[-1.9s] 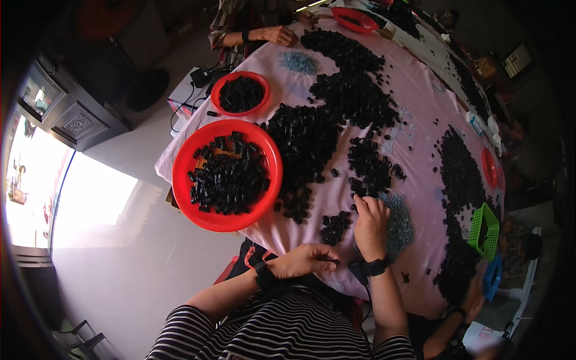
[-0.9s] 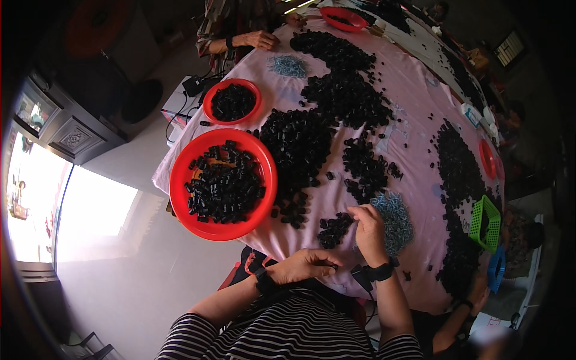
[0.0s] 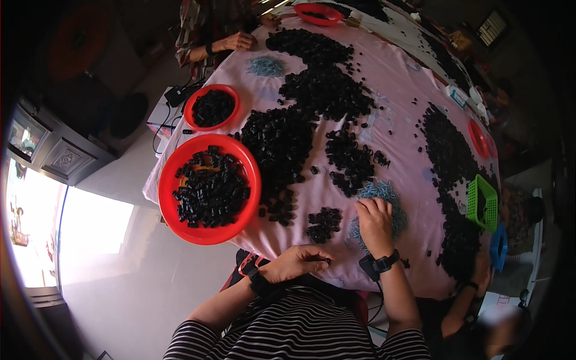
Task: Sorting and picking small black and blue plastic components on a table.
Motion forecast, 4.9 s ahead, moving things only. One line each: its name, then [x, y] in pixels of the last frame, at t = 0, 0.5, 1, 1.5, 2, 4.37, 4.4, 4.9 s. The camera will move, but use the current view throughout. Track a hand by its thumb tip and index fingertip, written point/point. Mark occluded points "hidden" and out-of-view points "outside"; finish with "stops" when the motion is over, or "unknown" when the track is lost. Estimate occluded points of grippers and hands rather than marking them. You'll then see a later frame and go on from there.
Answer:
tiny black plastic cap: hidden hidden hidden [341, 220] [345, 251] hidden hidden hidden
left hand: [326, 267]/[333, 260] [325, 267]/[333, 260] [327, 267]/[333, 260] [326, 264]/[334, 257] [328, 258]/[334, 253] [318, 259]/[325, 262] [318, 258]/[324, 263] [286, 228]/[286, 218]
right hand: [361, 213]/[359, 204] [368, 213]/[367, 205] [344, 217]/[343, 211] [343, 223]/[346, 219] [349, 253]/[347, 246] [372, 228]/[375, 219] [372, 228]/[376, 220] [377, 233]/[378, 223]

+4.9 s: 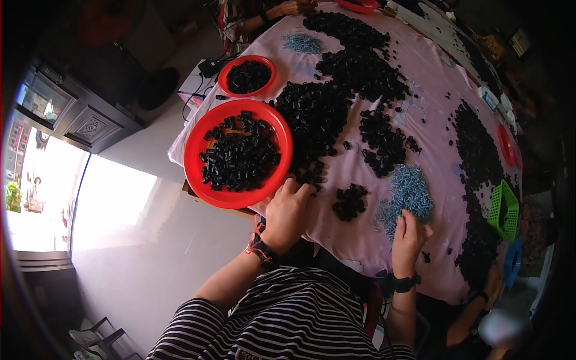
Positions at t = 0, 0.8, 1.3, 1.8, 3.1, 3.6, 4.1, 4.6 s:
small black plastic housing: hidden [346, 245] hidden hidden [349, 227] [352, 230] [350, 226] [338, 236]
left hand: [312, 202]/[314, 191] [318, 204]/[317, 197] [351, 261]/[359, 251] [343, 252]/[345, 241] [344, 227]/[349, 224] [349, 231]/[352, 229] [346, 228]/[349, 227] [335, 237]/[338, 236]
right hand: [402, 220]/[404, 210] [400, 224]/[402, 217] [394, 228]/[396, 223] [362, 244]/[359, 239] [362, 230]/[363, 223] [358, 233]/[357, 224] [368, 221]/[369, 212] [356, 216]/[357, 210]

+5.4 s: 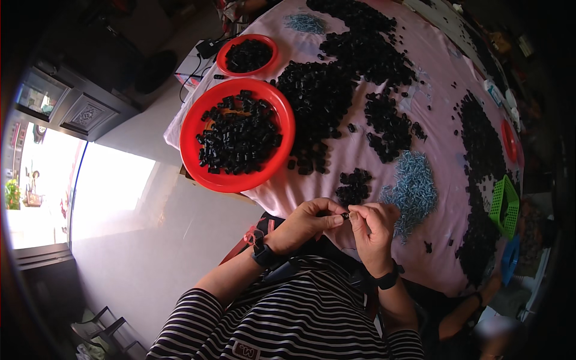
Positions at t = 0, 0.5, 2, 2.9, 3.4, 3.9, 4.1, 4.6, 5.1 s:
small black plastic housing: [345, 216] [343, 213] [356, 218] [357, 218] [358, 221] [359, 224] [358, 224] hidden hidden
tiny black plastic cap: [349, 213] hidden [366, 214] [359, 217] [360, 220] [361, 223] hidden hidden hidden
left hand: [342, 219]/[343, 215] [343, 216]/[344, 214] [353, 220]/[355, 216] [351, 221]/[353, 220] [355, 223]/[358, 223] [354, 224]/[355, 226] [354, 223]/[356, 228] [356, 224]/[357, 230] [356, 222]/[354, 236]
right hand: [352, 213]/[353, 208] [348, 221]/[348, 206] [369, 215]/[369, 207] [352, 229]/[362, 209] [354, 231]/[360, 213] [365, 227]/[362, 218] [356, 234]/[362, 218] [350, 238]/[360, 224] [352, 232]/[361, 227]

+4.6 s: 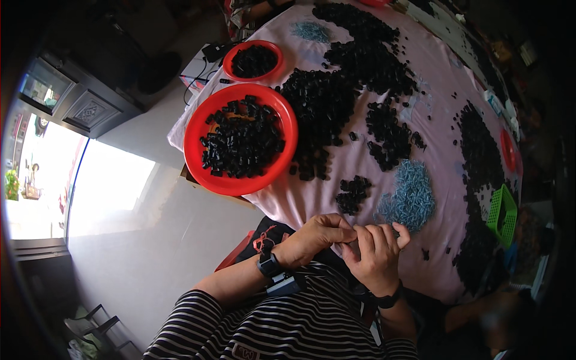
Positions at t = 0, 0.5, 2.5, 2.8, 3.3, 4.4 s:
left hand: [355, 229]/[355, 235] [355, 226]/[352, 241] [240, 132]/[221, 116] [323, 152]/[329, 143] [320, 145]/[327, 142] [382, 292]/[377, 274]
right hand: [348, 243]/[358, 229] [351, 237]/[359, 232] [365, 224]/[365, 212] [341, 239]/[340, 225] [355, 223]/[345, 223] [409, 201]/[405, 195]

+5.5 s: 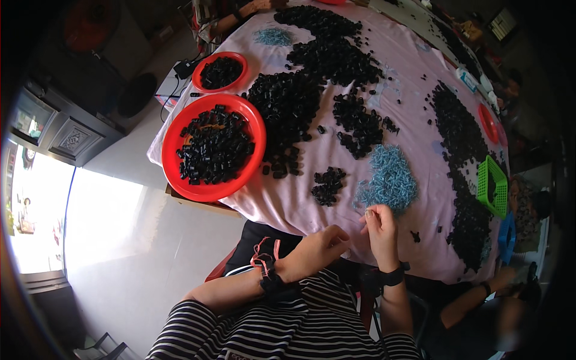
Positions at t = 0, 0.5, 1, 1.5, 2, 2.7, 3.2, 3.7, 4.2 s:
pinch of small blue pins: [368, 211] [363, 217] [358, 223] hidden hidden [363, 219] [365, 220] [369, 220] hidden
left hand: [346, 247]/[344, 240] [350, 233]/[347, 228] [353, 221]/[350, 227] [353, 222]/[346, 220] [355, 222]/[349, 226] [357, 221]/[355, 228] [358, 226]/[355, 230] [354, 224]/[349, 226] [353, 224]/[349, 227]
right hand: [367, 212]/[367, 213] [357, 227]/[353, 227] [356, 226]/[357, 224] [359, 226]/[359, 221] [360, 221]/[359, 223] [362, 221]/[361, 224] [362, 220]/[359, 229] [367, 220]/[363, 227] [361, 222]/[359, 229]

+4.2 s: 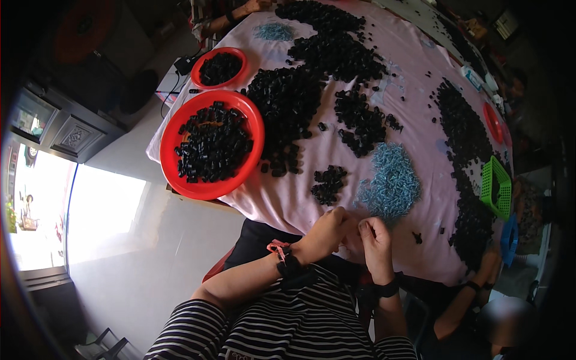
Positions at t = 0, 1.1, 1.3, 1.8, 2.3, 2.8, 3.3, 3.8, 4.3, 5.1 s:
pinch of small blue pins: hidden hidden hidden hidden hidden [350, 200] [352, 220] [341, 223] hidden hidden
small black plastic housing: hidden hidden hidden hidden hidden [329, 206] [335, 219] [337, 223] [333, 222] [331, 234]
left hand: [354, 224]/[350, 227] [326, 201]/[324, 192] [296, 179]/[297, 170] [295, 178]/[299, 167] [303, 184]/[305, 176] [327, 210]/[331, 201] [331, 220]/[343, 212] [332, 223]/[342, 218] [329, 223]/[335, 220] [326, 232]/[333, 232]
right hand: [362, 222]/[359, 229] [366, 219]/[366, 214] [355, 211]/[352, 203] [356, 209]/[354, 200] [349, 181]/[343, 167] [352, 206]/[351, 198] [354, 222]/[356, 215] [348, 222]/[348, 217] [338, 231]/[336, 217] [333, 210]/[334, 205]

